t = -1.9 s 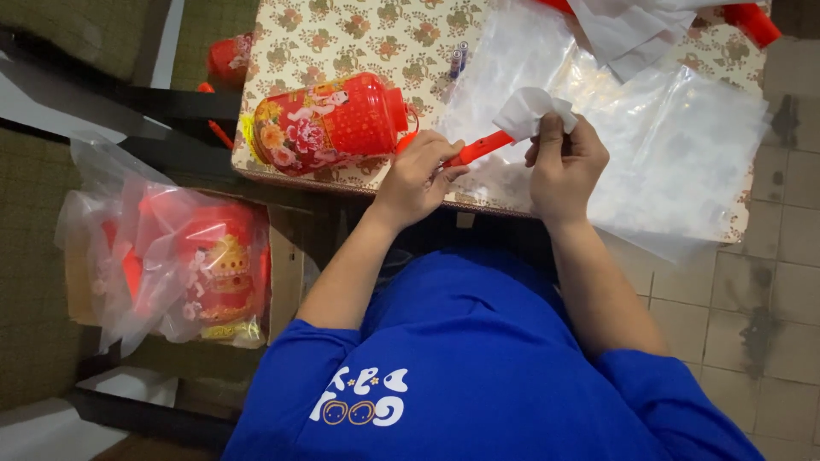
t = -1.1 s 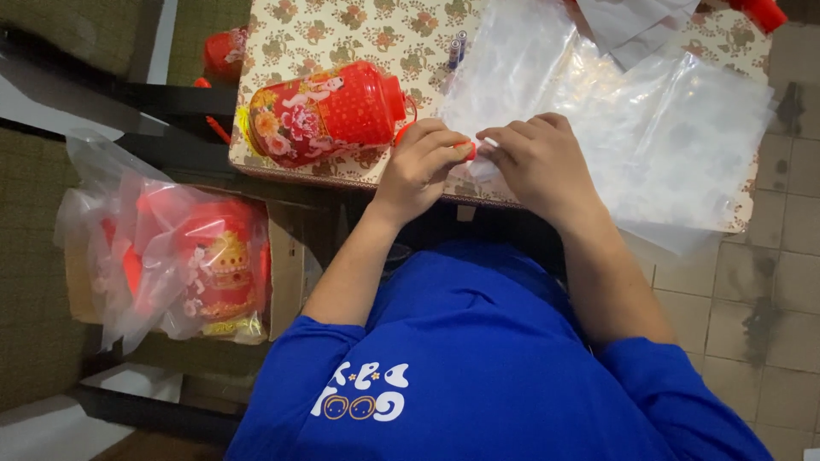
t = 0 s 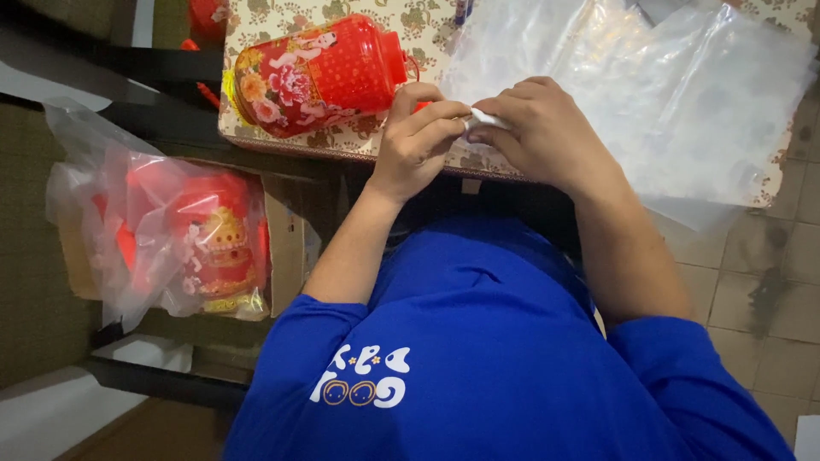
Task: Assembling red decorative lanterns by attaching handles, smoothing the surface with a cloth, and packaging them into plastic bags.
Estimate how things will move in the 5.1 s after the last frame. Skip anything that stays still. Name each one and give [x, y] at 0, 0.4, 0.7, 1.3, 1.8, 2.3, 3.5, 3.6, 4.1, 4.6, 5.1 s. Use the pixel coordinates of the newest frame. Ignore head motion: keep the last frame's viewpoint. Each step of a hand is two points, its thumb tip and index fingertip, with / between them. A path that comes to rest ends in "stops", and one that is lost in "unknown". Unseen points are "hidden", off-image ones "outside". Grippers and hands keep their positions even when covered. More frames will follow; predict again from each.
red decorative lantern: [314, 77] [314, 77] [314, 77] [314, 77] [314, 77] [314, 77] [319, 53] [320, 59] [348, 91] [482, 114] [504, 94]
red lantern handle stick: [470, 123] [475, 126] [499, 96] [463, 122] [467, 140] [464, 141] [559, 83] [542, 84] [714, 115] stops
white wiping cloth: [484, 122] [494, 125] [495, 107] [465, 122] [490, 86] [447, 116] [535, 59] [546, 44] [538, 47] [644, 14] [575, 59]
left hand: [470, 124]/[464, 124] [472, 124]/[471, 113] [456, 124]/[447, 114] [483, 170]/[484, 166] [480, 183]/[480, 185] [469, 169]/[480, 194] [313, 109]/[255, 10] [311, 122]/[259, 23] [332, 155]/[279, 67] [443, 186]/[409, 87] [474, 158]/[457, 96]
right hand: [472, 129]/[479, 120] [484, 131]/[475, 116] [501, 104]/[499, 114] [479, 96]/[455, 115] [489, 67]/[486, 66] [473, 91]/[461, 122] [541, 66]/[535, 55] [550, 49]/[542, 36] [554, 45]/outside [660, 15]/outside [560, 86]/[593, 29]

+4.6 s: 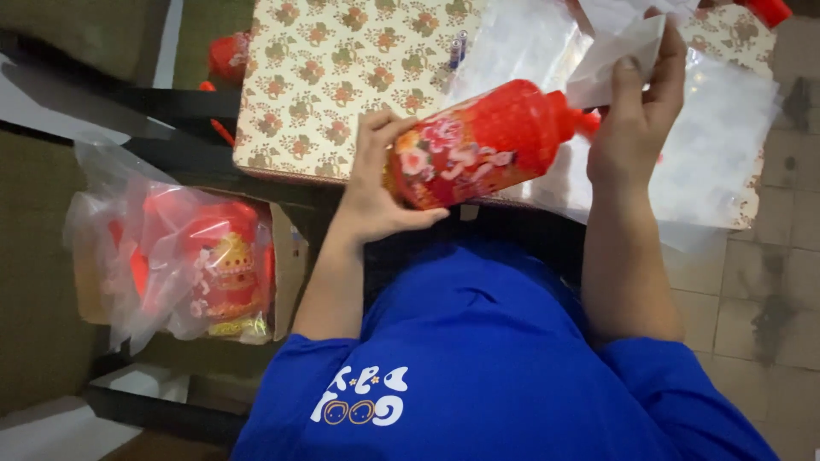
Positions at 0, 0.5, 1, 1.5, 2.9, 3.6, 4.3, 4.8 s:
red decorative lantern: [474, 146] [500, 121] [502, 125] [500, 129] [481, 118] [473, 124] [481, 123] [480, 125]
white wiping cloth: [612, 61] [555, 99] [567, 87] [537, 94] [525, 90] [525, 90] [528, 99] [533, 95]
left hand: [440, 210]/[409, 123] [469, 186]/[452, 131] [473, 186]/[451, 137] [471, 190]/[450, 138] [464, 179]/[426, 105] [467, 181]/[429, 103] stops
right hand: [627, 63]/[661, 17] [543, 122]/[569, 74] [542, 104]/[566, 58] [514, 116]/[544, 63] [533, 109]/[532, 83] [508, 145]/[525, 94] [497, 164]/[522, 106] [521, 141]/[540, 89]

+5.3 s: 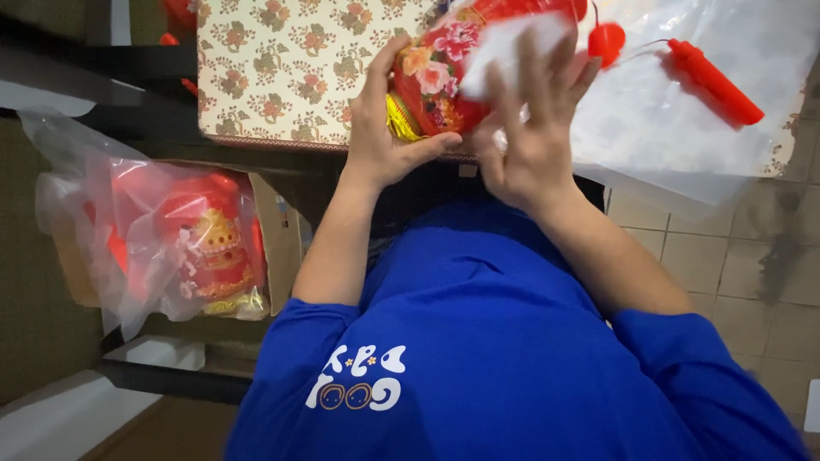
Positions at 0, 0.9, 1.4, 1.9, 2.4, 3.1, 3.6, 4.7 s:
red decorative lantern: [477, 64] [477, 66] [485, 79] [484, 55] [494, 68] [496, 86] [476, 98] [471, 94]
red lantern handle stick: [716, 82] [716, 82] [697, 68] [667, 57] [641, 35] [642, 45] [625, 55] [659, 70]
white wiping cloth: [510, 54] [563, 21] [586, 32] [487, 111] [540, 95] [586, 33] [533, 39] [548, 94]
left hand: [458, 139]/[405, 42] [456, 149]/[408, 50] [459, 171]/[404, 77] [414, 122]/[429, 61] [438, 129]/[461, 76] [476, 159]/[453, 62] [452, 152]/[443, 66] [426, 149]/[440, 71]
right hand: [484, 123]/[499, 64] [546, 73]/[590, 4] [575, 81]/[599, 5] [457, 169]/[515, 96] [489, 152]/[566, 61] [565, 96]/[576, 14] [501, 144]/[543, 36] [529, 115]/[557, 123]

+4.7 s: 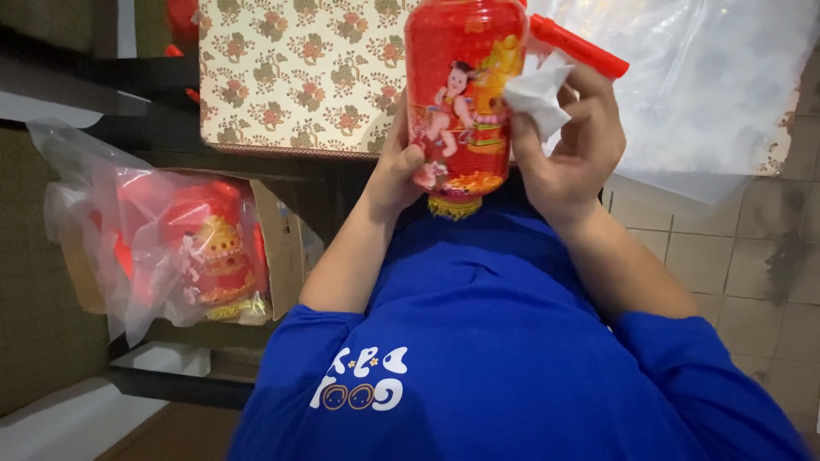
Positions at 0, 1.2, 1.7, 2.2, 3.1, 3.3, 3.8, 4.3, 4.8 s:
red decorative lantern: [464, 97] [467, 117] [469, 119] [467, 121] [442, 123] [437, 127] [386, 129] [379, 115] [355, 99]
red lantern handle stick: [579, 46] [579, 46] [579, 46] [579, 46] [579, 46] [579, 46] [495, 63] [466, 65] [425, 59]
white wiping cloth: [538, 96] [511, 32] [535, 21] [534, 27] [495, 84] [496, 80] [438, 110] [418, 84] [403, 86]
left hand: [421, 152]/[434, 76] [448, 190]/[443, 78] [451, 175]/[430, 60] [447, 165]/[436, 59] [412, 160]/[425, 66] [407, 153]/[425, 68] [372, 145]/[398, 83] [337, 131]/[379, 84] [317, 127]/[339, 54]
right hand: [521, 116]/[548, 124] [530, 88]/[517, 30] [517, 127]/[510, 39] [515, 113]/[514, 34] [488, 122]/[489, 109] [489, 115]/[488, 105] [441, 153]/[426, 87] [429, 192]/[410, 108] [405, 190]/[400, 103]

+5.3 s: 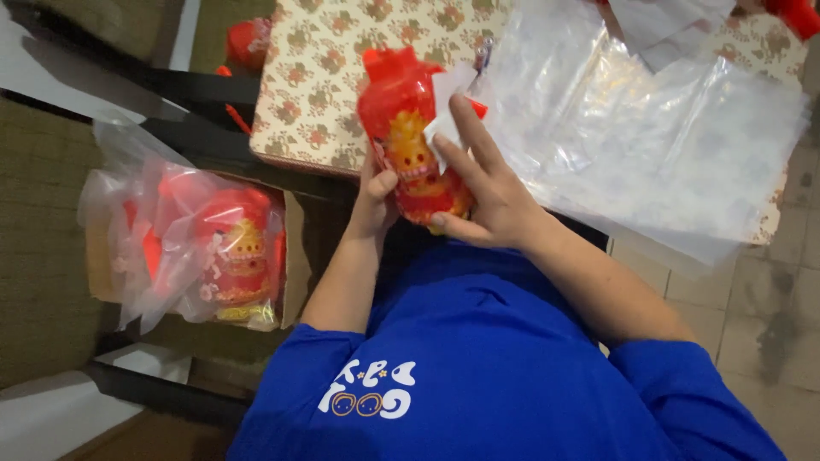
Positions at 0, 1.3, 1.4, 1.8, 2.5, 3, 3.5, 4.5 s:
red decorative lantern: [413, 141] [364, 116] [354, 113] [371, 103] [388, 125] [385, 127] [357, 89] [346, 78]
white wiping cloth: [447, 113] [404, 135] [409, 134] [434, 104] [424, 111] [403, 56] [431, 129] [405, 70]
left hand: [405, 163]/[391, 104] [321, 130]/[367, 92] [308, 132]/[356, 87] [348, 134]/[364, 88] [351, 147]/[394, 105] [348, 142]/[383, 99] [328, 115]/[341, 71] [303, 76]/[296, 42]
right hand: [427, 214]/[430, 135] [410, 227]/[396, 174] [413, 224]/[399, 172] [423, 188]/[432, 128] [414, 219]/[420, 131] [414, 158]/[411, 64] [436, 174]/[432, 119] [478, 63]/[479, 48]

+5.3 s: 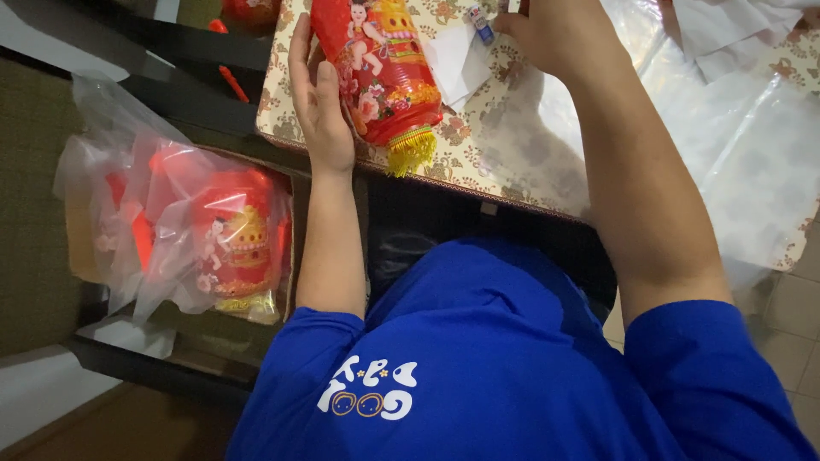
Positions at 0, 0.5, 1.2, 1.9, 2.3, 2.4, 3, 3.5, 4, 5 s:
small purple and clear light module: [480, 26] [489, 13] [516, 11] hidden hidden hidden hidden hidden hidden hidden
clear plastic bag: [698, 143] [698, 143] [698, 143] [698, 143] [698, 143] [698, 143] [698, 143] [698, 143] [707, 147] [766, 236]
left hand: [325, 76]/[309, 25] [367, 62]/[318, 11] [489, 42]/outside unknown
right hand: [500, 23]/[511, 13] [484, 35]/outside [517, 38]/[527, 22] unknown

